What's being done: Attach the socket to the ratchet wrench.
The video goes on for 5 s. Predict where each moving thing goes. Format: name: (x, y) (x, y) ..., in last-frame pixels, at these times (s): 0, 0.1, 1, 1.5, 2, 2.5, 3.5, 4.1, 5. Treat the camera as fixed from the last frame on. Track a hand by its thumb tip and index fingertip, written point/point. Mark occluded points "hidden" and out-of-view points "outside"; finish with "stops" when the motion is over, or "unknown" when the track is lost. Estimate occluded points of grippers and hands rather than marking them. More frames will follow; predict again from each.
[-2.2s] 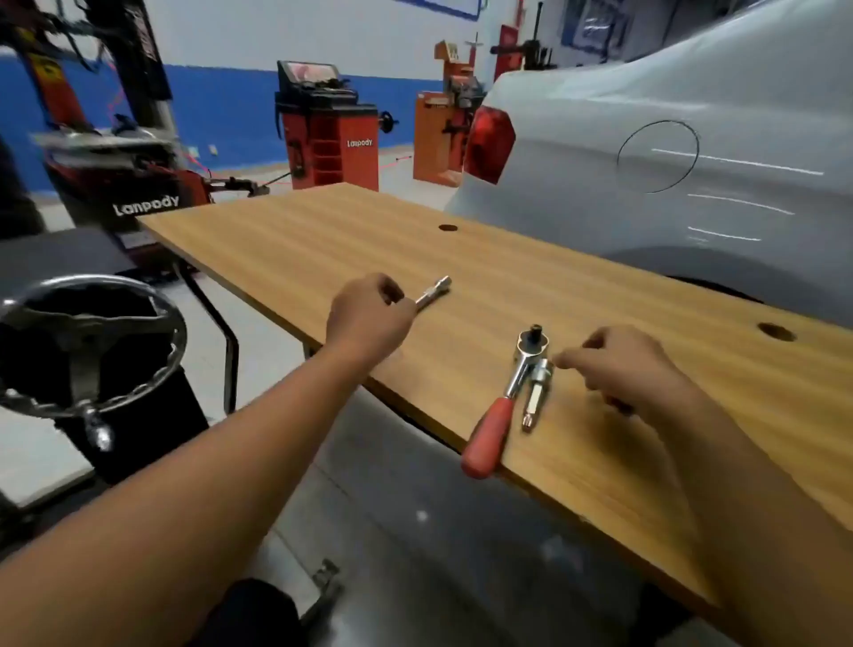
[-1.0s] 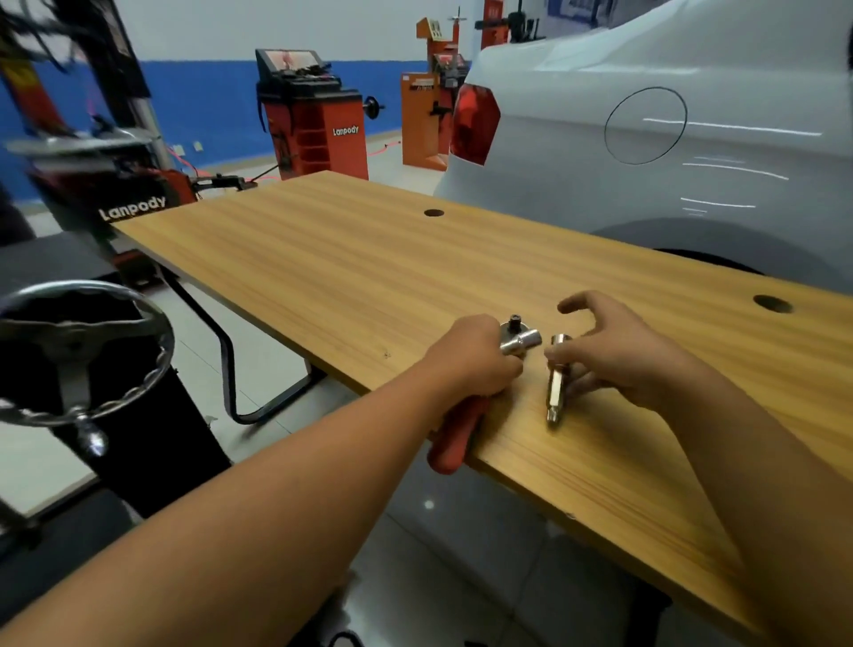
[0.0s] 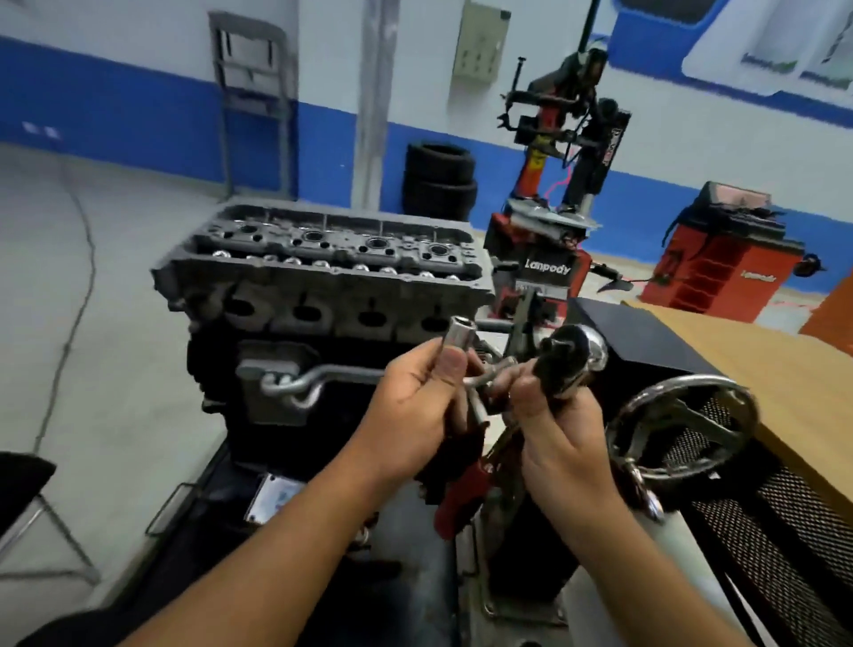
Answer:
red-handled ratchet wrench: (504, 444) (476, 434) (467, 391) (491, 479) (467, 473) (480, 470) (392, 474) (388, 475) (424, 521)
chrome extension bar: (453, 360) (445, 356) (426, 398) (424, 405) (420, 394) (425, 407) hidden (458, 373) (511, 437)
metal bit socket: hidden hidden hidden hidden (460, 444) (467, 448) (520, 398) (506, 395) (549, 411)
left hand: (461, 340)/(483, 371) (456, 349)/(477, 349) (434, 393)/(429, 413) (429, 402)/(411, 430) (450, 397)/(427, 404) (453, 407)/(444, 415) (411, 348)/(406, 357) (397, 353)/(453, 368) (458, 432)/(500, 438)
right hand: (524, 358)/(494, 380) (471, 358)/(459, 365) (456, 412)/(447, 342) (449, 431)/(436, 357) (474, 365)/(433, 358) (471, 383)/(437, 354) (496, 409)/(487, 338) (495, 400)/(490, 374) (564, 372)/(552, 385)

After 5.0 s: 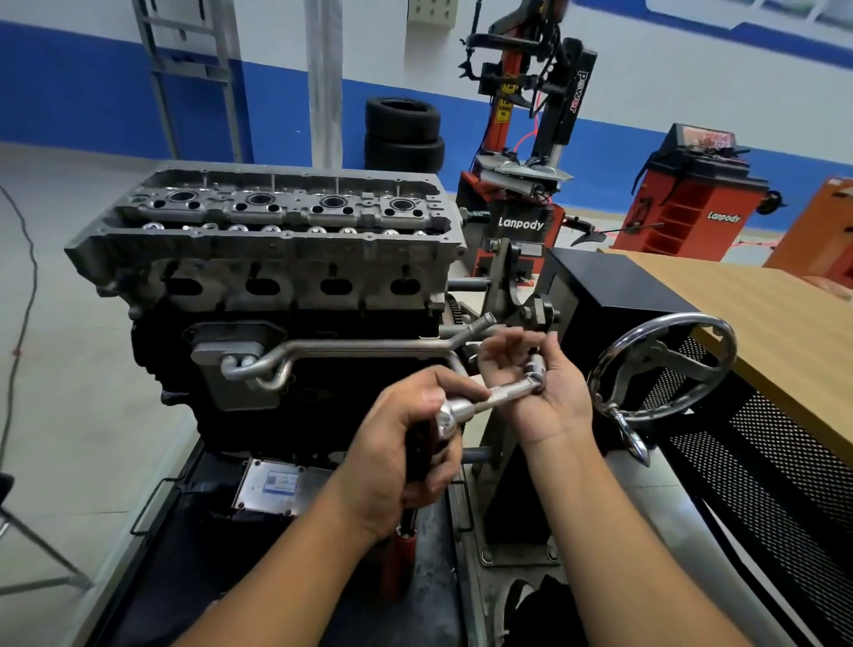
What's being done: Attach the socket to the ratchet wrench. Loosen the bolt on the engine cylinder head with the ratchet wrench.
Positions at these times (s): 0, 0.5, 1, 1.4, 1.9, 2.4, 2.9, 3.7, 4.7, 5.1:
red-handled ratchet wrench: (408, 500) (428, 519) (442, 435) (457, 349) (607, 17) (581, 31) (608, 15) outside (632, 39) (608, 23)
chrome extension bar: (498, 396) (493, 397) (497, 381) (487, 303) (473, 198) (458, 86) (468, 87) (454, 118) (480, 60) (474, 57)
metal bit socket: (536, 365) (533, 353) (529, 340) (511, 294) (484, 228) (453, 149) (453, 151) (445, 187) hidden hidden
left hand: (439, 397)/(487, 399) (459, 396)/(485, 404) (462, 418)/(496, 405) (417, 141)/(476, 211) outside outside/(472, 45) (479, 88)/(477, 83) (463, 170)/(462, 165) (529, 59)/(502, 86) (510, 74)/(521, 68)
right hand: (550, 324)/(538, 338) (537, 321)/(541, 352) (522, 307)/(517, 337) (407, 345)/(412, 317) outside/(549, 39) (521, 29)/(511, 35) outside outside/(480, 20) outside/(578, 45) outside/(548, 32)

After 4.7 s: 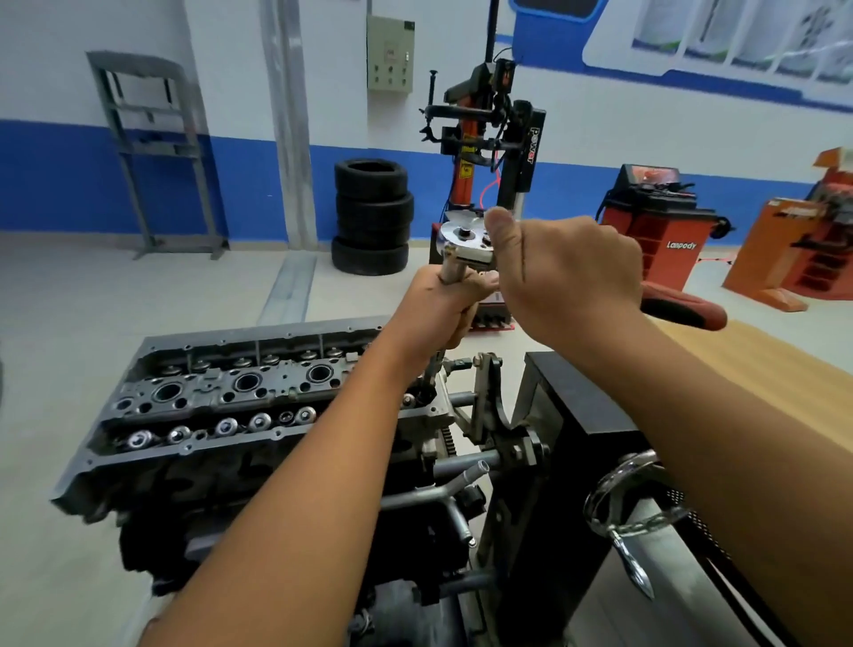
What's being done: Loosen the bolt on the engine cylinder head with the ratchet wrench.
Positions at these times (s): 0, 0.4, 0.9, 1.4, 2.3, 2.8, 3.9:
red-handled ratchet wrench: (586, 280) (563, 245) (566, 263) (553, 233) (567, 245) (548, 230) (450, 212)
chrome extension bar: (450, 283) (444, 266) (444, 271) (426, 291) hidden hidden (455, 261)
left hand: (495, 275)/(473, 310) (477, 270)/(489, 289) (473, 261)/(480, 273) (488, 256)/(471, 266) (491, 262)/(490, 249) (486, 263)/(488, 253) (481, 271)/(465, 273)
right hand: (500, 203)/(539, 271) (489, 191)/(508, 239) (509, 235)/(558, 271) (557, 236)/(602, 247) (580, 248)/(615, 264) (563, 225)/(589, 245) (428, 199)/(431, 200)

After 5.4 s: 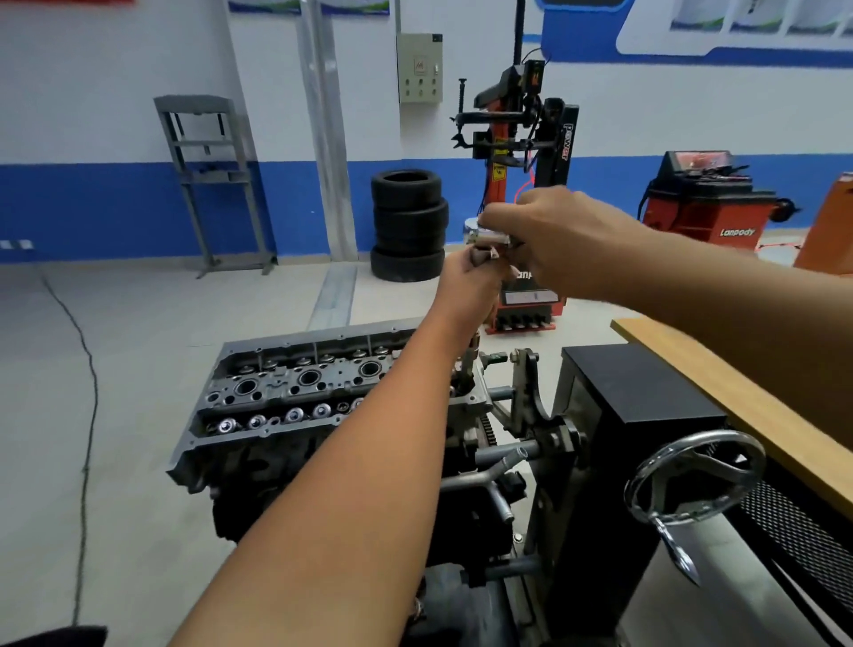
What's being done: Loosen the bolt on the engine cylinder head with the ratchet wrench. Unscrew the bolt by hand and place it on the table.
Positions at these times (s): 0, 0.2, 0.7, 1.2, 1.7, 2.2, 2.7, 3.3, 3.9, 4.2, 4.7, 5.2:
red-handled ratchet wrench: (560, 251) (696, 45) (439, 396) (382, 352) (339, 356) stops
chrome extension bar: (477, 267) (464, 283) (459, 294) (453, 288) (455, 287) (469, 285) (454, 283) (449, 285) (455, 287) (458, 288) stops
left hand: (502, 279)/(500, 279) (493, 262)/(483, 268) (463, 254)/(467, 266) (457, 255)/(459, 266) (468, 288)/(464, 287) (466, 346)/(469, 336) (460, 339)/(473, 335) (458, 340)/(473, 330) (462, 346)/(467, 330) (462, 349)/(467, 333) (462, 339)/(467, 332) (462, 340)/(466, 325)
right hand: (529, 242)/(497, 226) (616, 58)/(623, 28) (387, 408)/(342, 380) (319, 362)/(330, 353) (497, 360)/(491, 363) (448, 318)/(448, 326) (458, 304)/(449, 320) (445, 310)/(454, 325) (459, 301)/(456, 304) (467, 295)/(446, 309) (470, 297)/(445, 311) (444, 311)/(444, 313)

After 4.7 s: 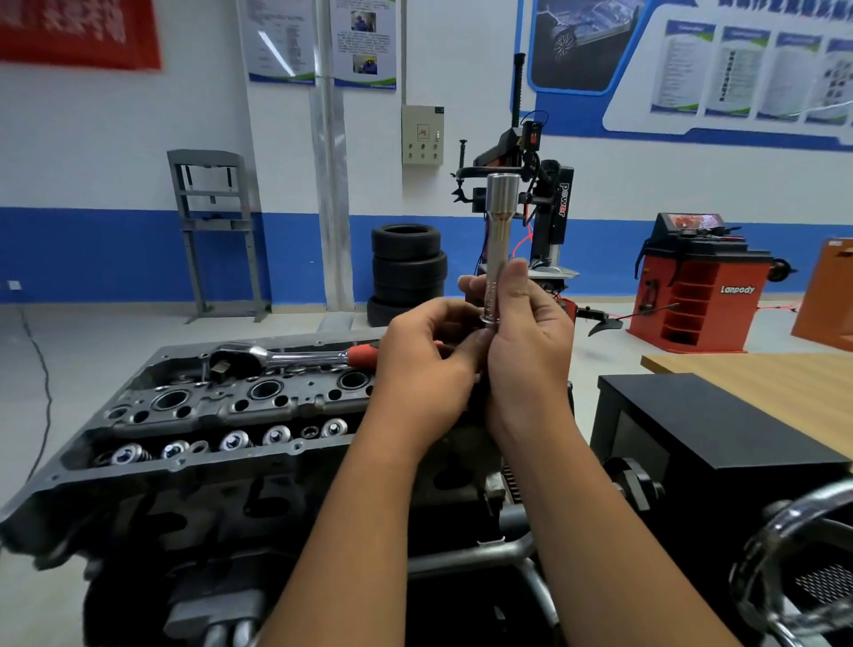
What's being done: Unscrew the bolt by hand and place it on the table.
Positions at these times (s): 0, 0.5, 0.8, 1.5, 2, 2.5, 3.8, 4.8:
chrome extension bar: (497, 247) (495, 248) (499, 245) (492, 242) (500, 240) (501, 241) (514, 240) (504, 240)
left hand: (489, 329)/(499, 314) (488, 333)/(495, 307) (492, 323)/(507, 296) (494, 323)/(513, 300) (498, 327)/(505, 309) (496, 324)/(500, 308) (499, 322)/(525, 308) (507, 330)/(514, 314)
right hand: (508, 253)/(467, 284) (468, 275)/(466, 285) (478, 273)/(457, 287) (502, 267)/(465, 290) (487, 273)/(470, 289) (480, 273)/(478, 291) (507, 267)/(481, 288) (499, 261)/(470, 290)

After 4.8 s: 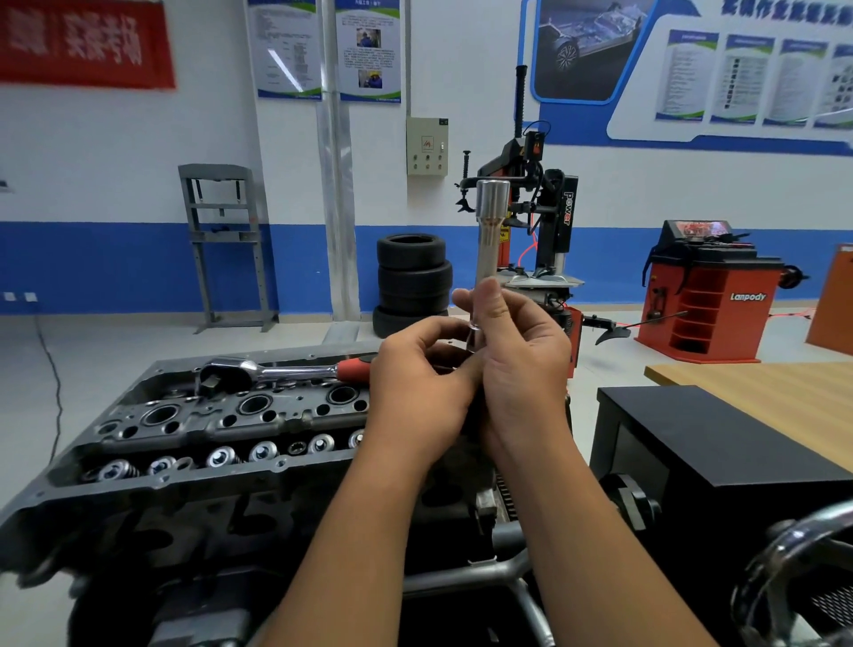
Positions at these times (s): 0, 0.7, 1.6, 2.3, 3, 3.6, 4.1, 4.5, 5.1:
chrome extension bar: (488, 253) (479, 253) (501, 250) (482, 250) (490, 247) (478, 245) (467, 249) (459, 247) (465, 244)
metal bit socket: (476, 341) (478, 343) hidden (474, 338) (480, 348) (478, 357) (470, 363) (472, 367) (474, 376)
left hand: (494, 344)/(498, 328) (489, 339)/(497, 326) (492, 343)/(506, 328) (490, 338)/(493, 328) (483, 345)/(503, 334) (477, 333)/(504, 327) (478, 328)/(490, 315) (479, 325)/(485, 301) (487, 336)/(477, 326)
right hand: (481, 275)/(458, 303) (482, 279)/(452, 300) (490, 281)/(460, 302) (477, 285)/(466, 302) (494, 280)/(458, 302) (490, 275)/(465, 305) (474, 271)/(455, 290) (462, 275)/(448, 287) (454, 296)/(467, 298)

